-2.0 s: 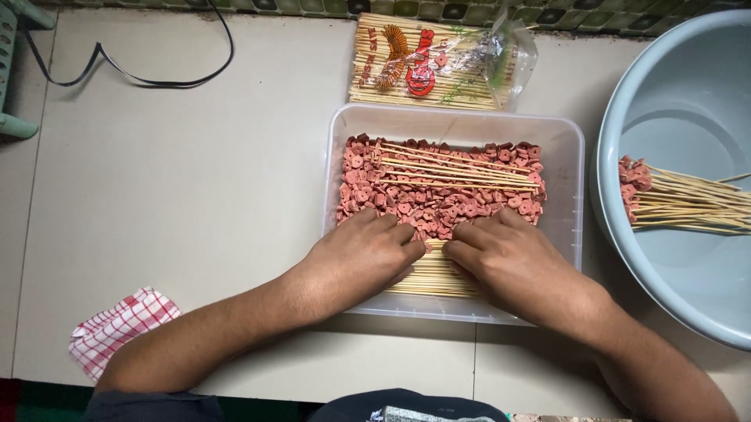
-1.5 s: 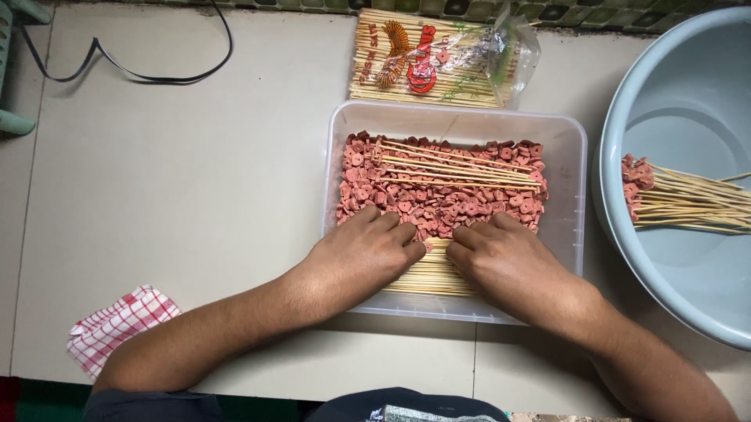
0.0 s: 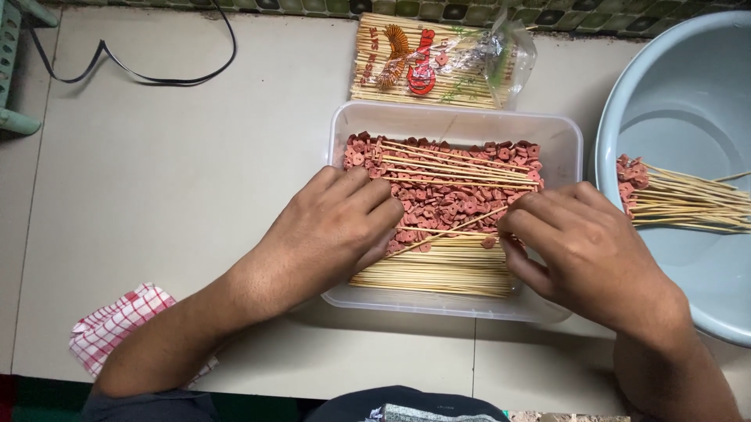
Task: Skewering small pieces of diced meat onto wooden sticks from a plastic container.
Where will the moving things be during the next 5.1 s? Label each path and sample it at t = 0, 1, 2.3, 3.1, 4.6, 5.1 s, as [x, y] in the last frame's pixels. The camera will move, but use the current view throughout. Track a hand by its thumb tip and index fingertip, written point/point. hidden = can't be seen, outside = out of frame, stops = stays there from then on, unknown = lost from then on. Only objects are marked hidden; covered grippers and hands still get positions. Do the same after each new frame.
single wooden skewer: [455, 229] [464, 247] [533, 236] [549, 233] [545, 240] [540, 240]
small pink meat slice: hidden hidden hidden [426, 213] [440, 225] [444, 224]
left hand: [391, 229]/[388, 211] [378, 236]/[378, 216] [390, 233]/[392, 211] [418, 216]/[419, 204] [428, 234]/[430, 216] [428, 240]/[436, 217]
right hand: [508, 239]/[513, 231] [477, 252]/[479, 251] [472, 233]/[459, 215] [489, 226]/[482, 208] [484, 236]/[472, 220] [481, 237]/[470, 219]

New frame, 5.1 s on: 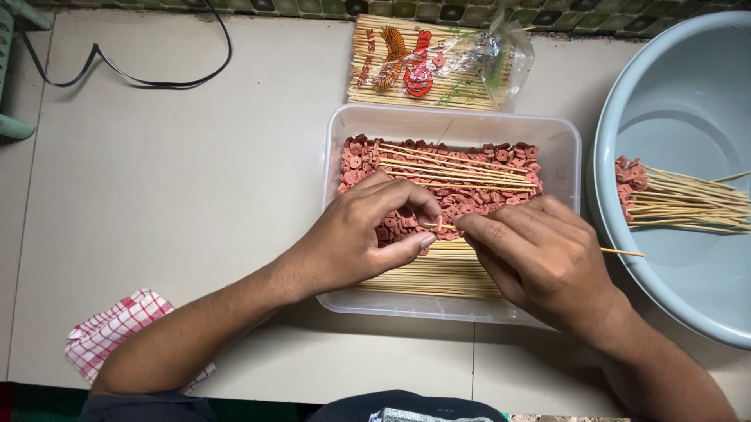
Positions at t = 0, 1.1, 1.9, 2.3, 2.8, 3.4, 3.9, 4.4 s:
single wooden skewer: [534, 239] [485, 205] [452, 174] [452, 175] [453, 175] hidden hidden hidden
small pink meat slice: [440, 224] [389, 188] [372, 162] hidden hidden hidden hidden hidden
left hand: [424, 240]/[432, 217] [383, 184]/[380, 184] [362, 162]/[355, 148] [368, 164]/[359, 157] [367, 167]/[358, 160] [374, 177]/[367, 162] [419, 251]/[410, 241] [399, 253]/[401, 252]
right hand: [476, 237]/[465, 219] [493, 206]/[488, 197] [491, 186]/[481, 165] [489, 188]/[481, 173] [491, 189]/[484, 167] [494, 181]/[484, 163] [457, 264]/[443, 240] [448, 264]/[450, 265]

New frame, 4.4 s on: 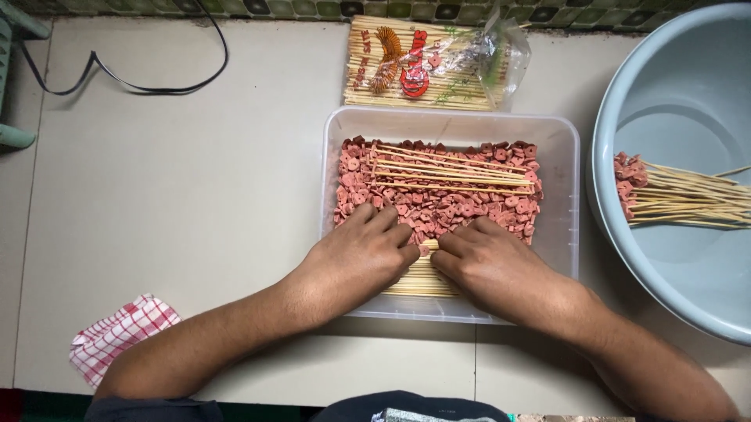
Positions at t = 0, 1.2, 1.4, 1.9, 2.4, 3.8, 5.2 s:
single wooden skewer: hidden hidden [454, 245] [497, 233] [505, 229] [546, 238] [543, 241]
left hand: [399, 254]/[400, 253] [397, 256]/[398, 249] [411, 258]/[406, 243] [401, 226]/[389, 218] [384, 216]/[381, 206] [374, 238]/[377, 219] [419, 245]/[429, 222]
right hand: [448, 265]/[450, 265] [449, 264]/[448, 264] [443, 262]/[445, 259] [473, 228]/[471, 230] [485, 229]/[483, 222] [474, 230]/[473, 225] [471, 235]/[469, 225]

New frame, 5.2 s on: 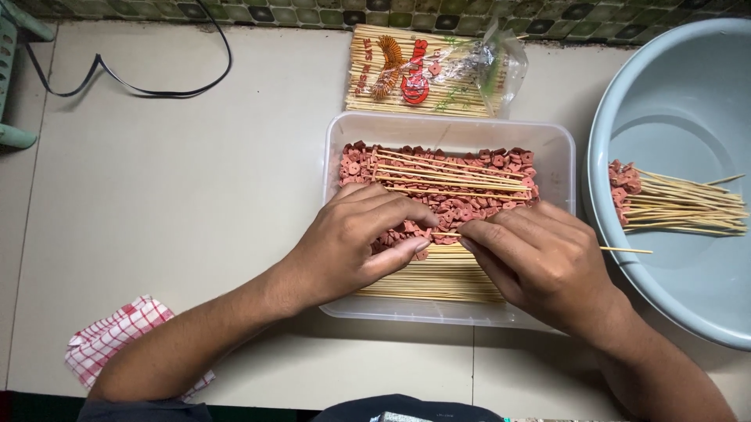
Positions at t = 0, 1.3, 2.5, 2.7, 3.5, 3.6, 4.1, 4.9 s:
bundle of meat-tipped skewers: [449, 175] [449, 175] [449, 175] [449, 175] [440, 179] [442, 181] [443, 183] [442, 202]
single wooden skewer: [542, 243] [536, 244] [448, 174] [448, 175] hidden hidden hidden hidden
small pink meat slice: [429, 233] [436, 235] [366, 165] hidden hidden hidden hidden hidden
left hand: [420, 246]/[431, 224] [422, 237]/[420, 229] [356, 161]/[352, 154] [359, 170]/[352, 161] [401, 193]/[405, 162] [406, 207]/[415, 164] [406, 204]/[411, 161] [401, 206]/[407, 179]
right hand: [472, 236]/[470, 226] [468, 239]/[466, 229] [497, 188]/[481, 160] [497, 194]/[479, 164] [476, 203]/[461, 181] [479, 206]/[463, 176] [478, 201]/[458, 170] [469, 216]/[472, 206]

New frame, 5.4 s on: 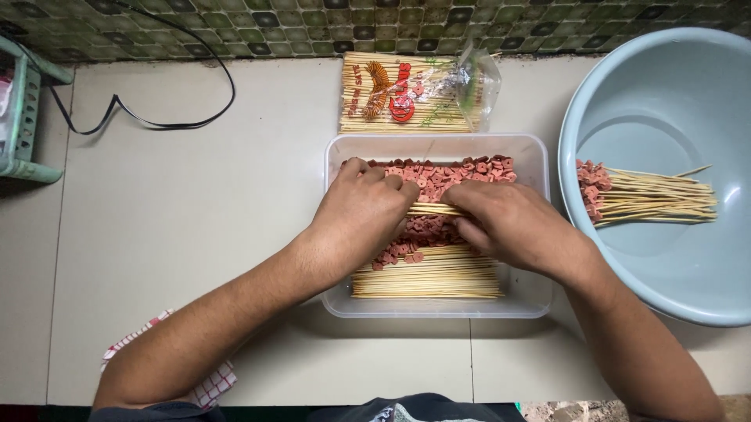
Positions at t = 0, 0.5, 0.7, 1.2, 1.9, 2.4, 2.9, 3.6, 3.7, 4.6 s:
bundle of meat-tipped skewers: [432, 209] [465, 215] [503, 220] [625, 229] [680, 236] [694, 223] [674, 227] [650, 222] [650, 220] [645, 214]
left hand: [394, 211]/[401, 197] [427, 226]/[428, 215] [461, 224]/[458, 219] [554, 230]/[559, 222] [623, 231]/[620, 224] [628, 225]/[643, 210] [615, 230]/[627, 212] [592, 220]/[609, 213] [591, 222]/[611, 214] [581, 218]/[604, 204]
right hand: [466, 217]/[450, 208] [490, 223]/[483, 215] [529, 227]/[519, 219] [652, 237]/[629, 219] [704, 251]/[688, 229] [711, 236]/[702, 213] [704, 241]/[684, 221] [674, 229]/[647, 221] [671, 228]/[646, 219] [666, 222]/[645, 213]

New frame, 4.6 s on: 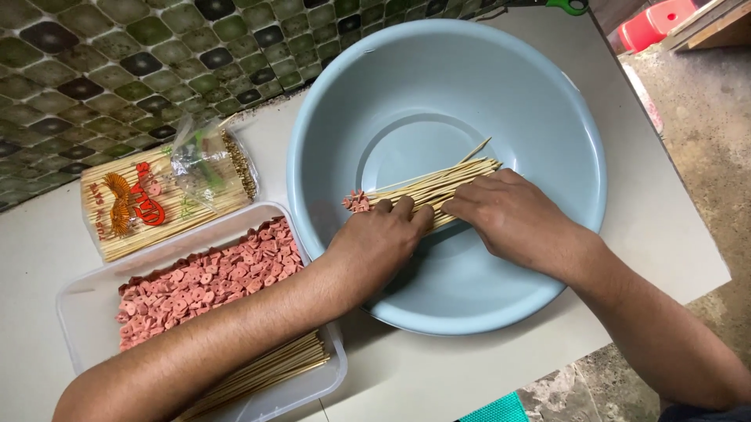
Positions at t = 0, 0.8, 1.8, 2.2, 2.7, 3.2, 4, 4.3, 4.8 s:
bundle of meat-tipped skewers: [439, 218] [441, 223] [455, 264] stops
pile of pink meat slices: [211, 287] [211, 287] [211, 287] [211, 287] [211, 287] [230, 322] [212, 332] [193, 345] [183, 352]
left hand: [395, 240]/[411, 217] [403, 254]/[412, 218] [273, 315]/[262, 293] [269, 337]/[264, 313] [257, 354]/[252, 323] [222, 293]/[244, 262] [189, 296]/[216, 271] [187, 305]/[217, 271] [172, 306]/[194, 284]
right hand: [469, 212]/[451, 210] [481, 211]/[460, 206] [319, 309]/[297, 291] [279, 337]/[270, 317] [292, 328]/[287, 314] [300, 280]/[281, 243] [265, 287]/[239, 260] [220, 312]/[190, 286] [220, 309]/[196, 297]

